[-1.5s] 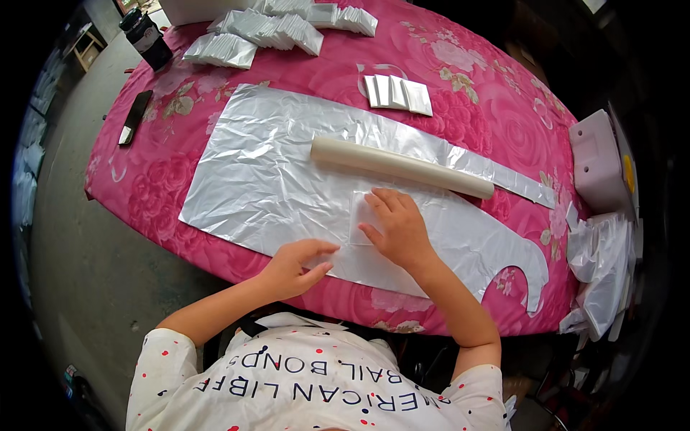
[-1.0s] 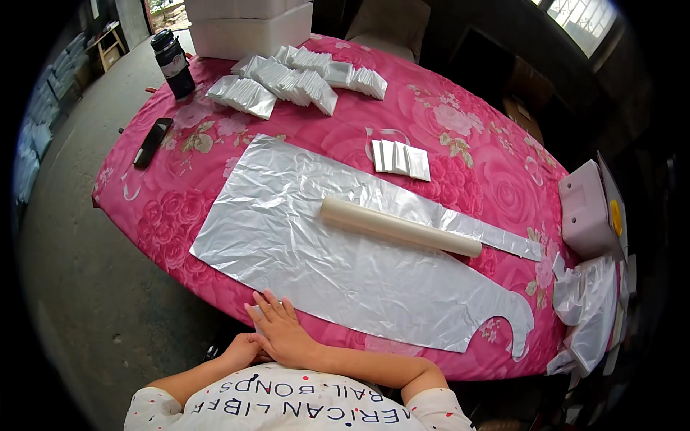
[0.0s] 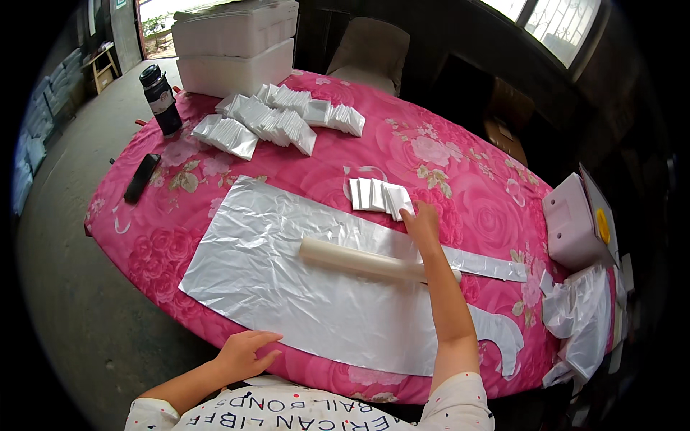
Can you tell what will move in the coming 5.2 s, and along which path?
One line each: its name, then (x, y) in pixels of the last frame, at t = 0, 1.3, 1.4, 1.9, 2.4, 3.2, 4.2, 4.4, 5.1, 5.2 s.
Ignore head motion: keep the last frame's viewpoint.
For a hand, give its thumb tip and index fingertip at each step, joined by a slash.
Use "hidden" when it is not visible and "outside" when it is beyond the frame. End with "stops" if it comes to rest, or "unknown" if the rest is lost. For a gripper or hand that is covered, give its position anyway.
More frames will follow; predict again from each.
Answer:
long cream rolling tube: (379, 265) (399, 311) (400, 315) (407, 321) (403, 321) (403, 322) (403, 322) (403, 322) (398, 323) (397, 324)
thin translucent plastic apron: (329, 291) (355, 289) (358, 291) (345, 311) (351, 306) (369, 327) (368, 334) (370, 328) (364, 314) (363, 312)
right hand: (400, 212)/(413, 204) (507, 340)/(512, 333) (507, 341)/(510, 337) (419, 355)/(426, 348) (379, 388)/(401, 381) (452, 335)/(454, 337) (402, 342)/(404, 345) (483, 337)/(482, 339) (369, 392)/(388, 389) (368, 394)/(387, 391)

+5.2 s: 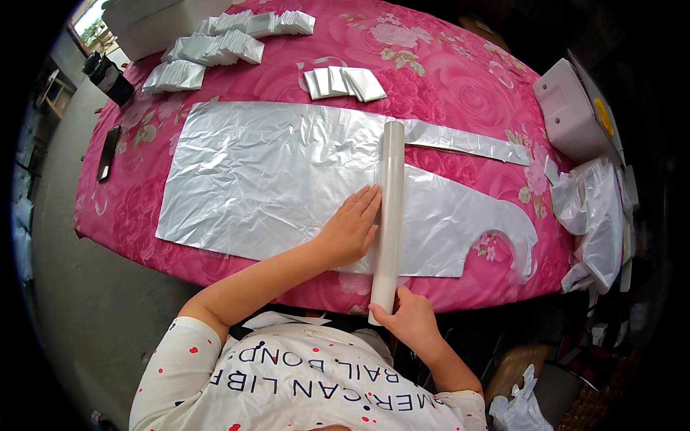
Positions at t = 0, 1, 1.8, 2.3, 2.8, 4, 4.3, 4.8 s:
long cream rolling tube: (389, 219) (386, 217) (386, 217) (382, 214) (251, 198) (230, 160) (246, 143) (251, 158)
thin translucent plastic apron: (323, 192) (330, 189) (298, 182) (312, 177) (244, 188) (221, 141) (241, 131) (255, 139)
left hand: (373, 228)/(378, 195) (372, 233)/(377, 199) (367, 202)/(365, 169) (354, 117)/(365, 130) (173, 182)/(192, 177) (235, 281)/(255, 256) (262, 272)/(254, 251) (268, 281)/(270, 260)
right hand: (371, 307)/(393, 302) (506, 137)/(502, 125) (305, 193)/(306, 156) (388, 236)/(385, 199) (224, 261)/(205, 233) (191, 169)/(208, 146) (242, 206)/(242, 185) (257, 229)/(252, 202)

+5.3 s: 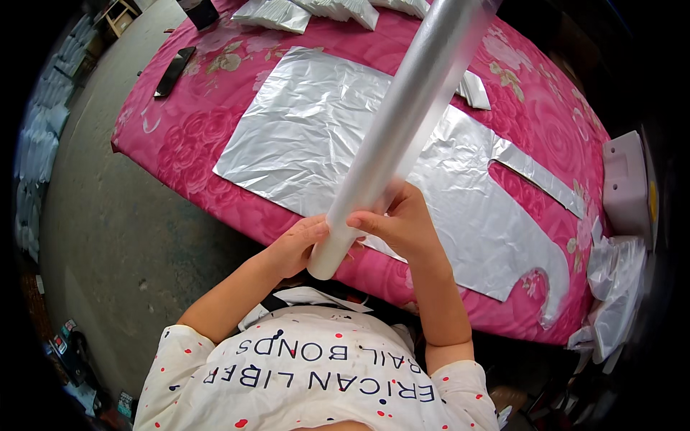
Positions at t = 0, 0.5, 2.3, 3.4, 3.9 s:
long cream rolling tube: (397, 127) (346, 193) (408, 205) (458, 180) (444, 133)
thin translucent plastic apron: (410, 113) (362, 176) (445, 187) (416, 201) (408, 199)
left hand: (327, 219)/(356, 221) (307, 255)/(311, 258) (383, 235)/(393, 208) (382, 296)/(400, 249) (364, 298)/(397, 265)
right hand: (347, 219)/(351, 194) (395, 197)/(392, 187) (473, 136)/(471, 141) (473, 216)/(482, 189) (457, 154)/(461, 128)

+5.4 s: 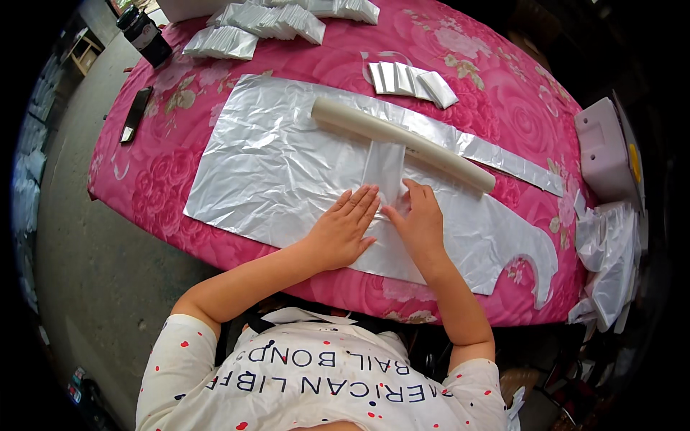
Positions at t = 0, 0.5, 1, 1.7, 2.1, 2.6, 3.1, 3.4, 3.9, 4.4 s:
thin translucent plastic apron: (382, 183) (385, 180) (374, 212) (371, 198) (377, 198) (370, 198) (308, 258) (274, 290) (444, 95) hidden
left hand: (371, 239)/(377, 198) (363, 208)/(379, 189) (353, 262)/(371, 243) (360, 208)/(346, 173) (384, 231)/(377, 177) (373, 239)/(356, 180) (276, 292)/(286, 293) (277, 296)/(279, 286) (360, 82)/(343, 72) (400, 76)/(398, 78)
right hand: (391, 202)/(399, 188) (403, 199)/(391, 183) (389, 244)/(376, 232) (383, 200)/(388, 214) (383, 201)/(389, 215) (390, 216)/(401, 200) (265, 270)/(266, 233) (293, 283)/(294, 274) (448, 92)/(455, 94) (402, 82)/(411, 80)

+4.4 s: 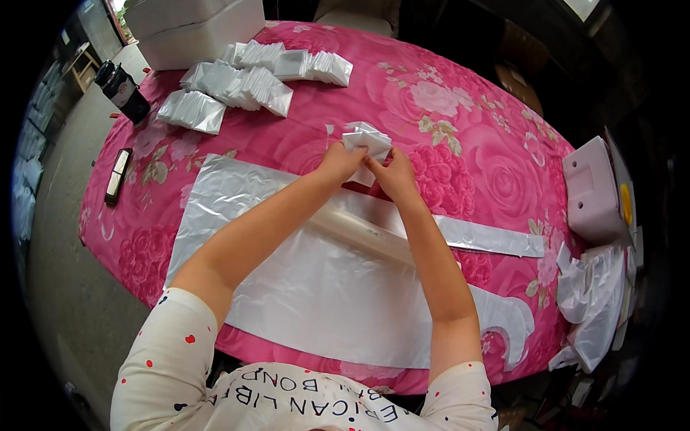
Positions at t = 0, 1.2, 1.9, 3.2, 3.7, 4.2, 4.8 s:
long cream rolling tube: (372, 238) (372, 238) (372, 238) (372, 238) (361, 235) (378, 306) (391, 318)
small bunch of folded white packets: (365, 149) (318, 200) (288, 100) stops
thin translucent plastic apron: (334, 280) (334, 280) (334, 280) (334, 280) (334, 280) (334, 280) (347, 262)
left hand: (365, 152)/(363, 152) (309, 206)/(307, 182) (289, 98)/(279, 79) (255, 87)/(246, 111) (251, 145)/(252, 133) (370, 343)/(379, 298) (386, 354)/(405, 317)
right hand: (366, 159)/(377, 153) (338, 290)/(351, 256) (338, 295)/(346, 265) (342, 296)/(342, 274) (385, 274)/(394, 246) (381, 350)/(401, 326) (515, 331)/(520, 329)

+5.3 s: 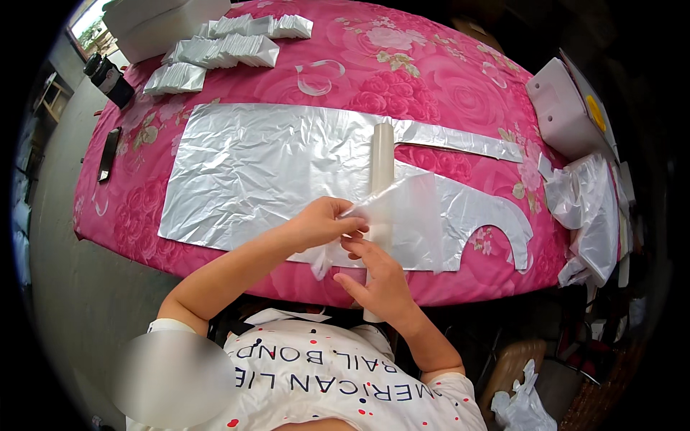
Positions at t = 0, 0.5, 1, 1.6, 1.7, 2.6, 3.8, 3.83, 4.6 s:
thin translucent plastic apron: (334, 189) (321, 196) (324, 197) (327, 204) (321, 205) (320, 186) (318, 184) (319, 184) (310, 178)
left hand: (364, 226)/(362, 226) (342, 264)/(331, 250) (361, 261)/(360, 254) (266, 203)/(262, 208) (245, 199)/(242, 202) (362, 223)/(366, 191) (358, 226)/(362, 193) (357, 227)/(362, 195) (348, 123)/(362, 133)
right hand: (343, 271)/(349, 246) (339, 241)/(344, 233) (364, 237)/(360, 239) (526, 244)/(525, 241) (531, 251)/(536, 248) (363, 297)/(381, 300) (399, 88)/(390, 80) (349, 99)/(344, 93) (385, 216)/(385, 189)

